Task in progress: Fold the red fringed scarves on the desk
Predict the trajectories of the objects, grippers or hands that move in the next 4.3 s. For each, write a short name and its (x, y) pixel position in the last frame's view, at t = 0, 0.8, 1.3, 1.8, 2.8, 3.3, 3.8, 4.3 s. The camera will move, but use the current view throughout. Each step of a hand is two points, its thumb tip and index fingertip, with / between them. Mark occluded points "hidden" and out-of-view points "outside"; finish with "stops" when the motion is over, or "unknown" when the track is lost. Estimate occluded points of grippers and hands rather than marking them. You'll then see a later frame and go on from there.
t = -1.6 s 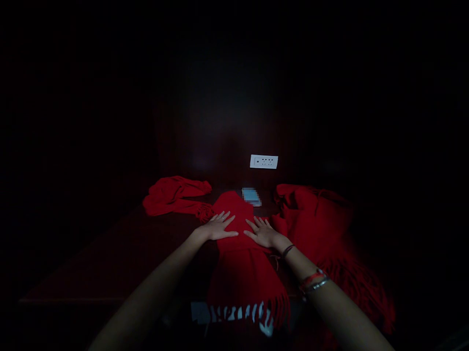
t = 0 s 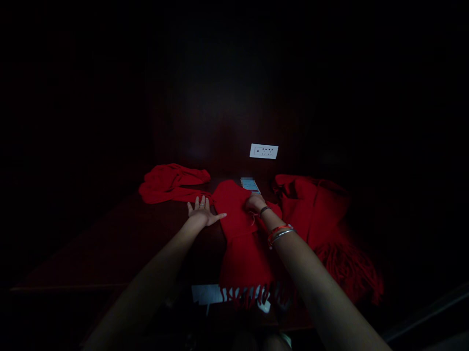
red fringed scarf: (245, 239) (285, 231) (331, 212) (329, 217) (260, 242) (260, 252) (258, 245) (260, 249)
red fringed scarf: (170, 184) (170, 184) (170, 184) (170, 184) (174, 205) (174, 209) (170, 207) (170, 207)
left hand: (224, 213)/(208, 199) (228, 209)/(216, 200) (284, 214)/(273, 202) (289, 227)/(283, 206) (159, 208)/(163, 199) (206, 197)/(204, 199) (234, 187)/(236, 186) (235, 196)/(232, 192)
right hand: (245, 209)/(247, 204) (279, 188)/(278, 185) (343, 177)/(343, 170) (339, 178)/(338, 172) (266, 212)/(269, 207) (266, 221)/(265, 217) (266, 199)/(268, 190) (254, 202)/(252, 187)

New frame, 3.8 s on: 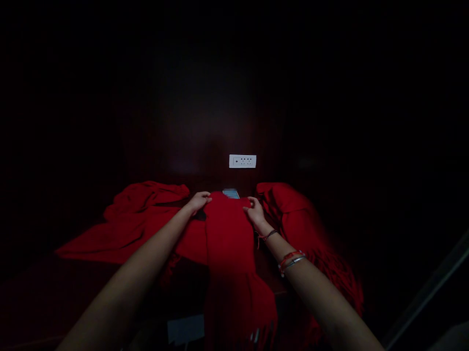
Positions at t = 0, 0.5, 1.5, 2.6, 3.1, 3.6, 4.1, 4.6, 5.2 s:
red fringed scarf: (234, 261) (238, 266) (235, 250) (237, 251) (239, 260) (238, 258) (236, 258) (239, 251) (237, 247)
left hand: (212, 200)/(214, 199) (214, 209)/(212, 205) (211, 208)/(213, 209) (207, 212)/(205, 207) (201, 214)/(203, 209) (207, 213)/(207, 208) (204, 214)/(202, 205) (210, 211)/(211, 208) (209, 214)/(213, 210)
right hand: (245, 209)/(247, 200) (232, 214)/(230, 198) (229, 188)/(232, 185) (212, 213)/(214, 207) (215, 224)/(217, 216) (220, 202)/(219, 195) (215, 200)/(216, 194) (229, 195)/(229, 196) (222, 200)/(222, 200)

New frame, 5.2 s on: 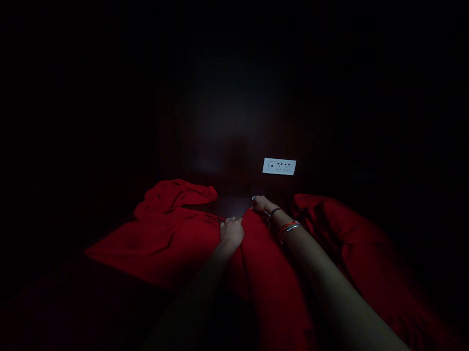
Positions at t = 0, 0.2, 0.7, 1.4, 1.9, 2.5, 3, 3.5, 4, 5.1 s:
red fringed scarf: (273, 275) (270, 275) (271, 275) (284, 313) (284, 313) (284, 313) (284, 313) (279, 308) (278, 308) (285, 318)
left hand: (239, 226)/(243, 221) (239, 226)/(243, 220) (239, 225)/(241, 222) (232, 227)/(235, 222) (242, 231)/(244, 224) (250, 249)/(249, 232) (245, 244)/(240, 229) (224, 245)/(225, 226) (234, 258)/(225, 243) (267, 247)/(261, 237)
right hand: (252, 209)/(251, 209) (251, 209)/(250, 209) (255, 200)/(253, 201) (254, 259)/(253, 238) (253, 264)/(251, 244) (270, 250)/(271, 235) (263, 263)/(264, 241) (242, 267)/(250, 253) (262, 241)/(258, 238) (312, 326)/(307, 292)

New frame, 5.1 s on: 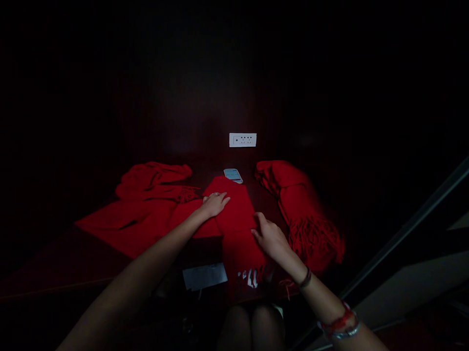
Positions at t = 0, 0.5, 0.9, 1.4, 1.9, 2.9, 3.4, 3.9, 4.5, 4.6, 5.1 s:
left hand: (230, 198)/(228, 194) (245, 187)/(242, 189) (243, 184)/(240, 185) (212, 200)/(213, 198) (210, 190)/(211, 191) (243, 181)/(242, 182) (233, 211)/(236, 196) (228, 223)/(226, 214) (222, 224)/(229, 212) (229, 222)/(232, 206) (227, 214)/(226, 203)
right hand: (253, 231)/(253, 216) (258, 230)/(256, 215) (257, 231)/(255, 218) (258, 223)/(260, 205) (241, 238)/(234, 239) (263, 229)/(257, 226) (242, 228)/(243, 213) (260, 220)/(258, 211) (264, 217)/(259, 211) (258, 217)/(254, 206) (247, 213)/(250, 201)

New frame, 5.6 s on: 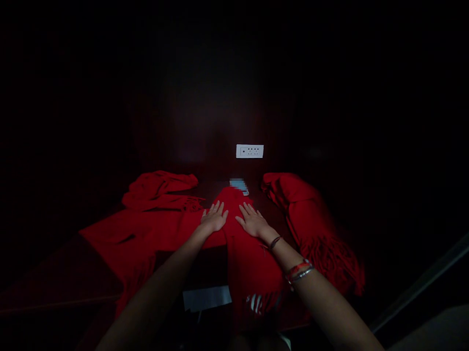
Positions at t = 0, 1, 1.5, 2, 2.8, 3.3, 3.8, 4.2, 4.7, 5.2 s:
left hand: (228, 210)/(223, 202) (205, 208)/(197, 201) (208, 206)/(205, 196) (222, 209)/(220, 202) (213, 207)/(216, 204) (239, 239)/(241, 226) (235, 231)/(238, 226) (256, 206)/(255, 201) (252, 197)/(251, 195) (220, 209)/(220, 205)
right hand: (235, 216)/(239, 205) (236, 224)/(235, 211) (235, 223)/(234, 211) (238, 205)/(241, 197) (248, 211)/(251, 211) (263, 238)/(264, 231) (266, 236)/(259, 226) (267, 239)/(264, 229) (268, 242)/(263, 241) (235, 261)/(235, 243)

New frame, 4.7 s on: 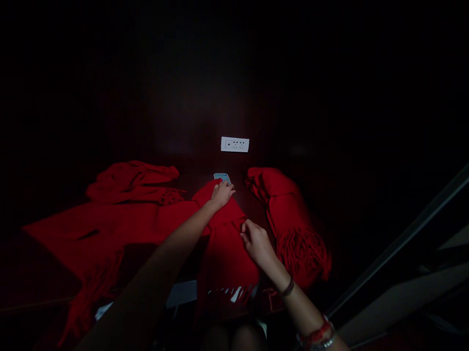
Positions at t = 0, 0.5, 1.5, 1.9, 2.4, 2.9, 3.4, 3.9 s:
left hand: (234, 191)/(233, 189) (200, 203)/(201, 199) (206, 227)/(206, 220) (203, 226)/(206, 223) (197, 231)/(203, 228) (192, 248)/(195, 252) (203, 252)/(216, 232) (199, 263)/(219, 251)
right hand: (247, 235)/(241, 234) (211, 255)/(213, 236) (242, 223)/(241, 219) (242, 225)/(239, 219) (228, 230)/(226, 217) unknown

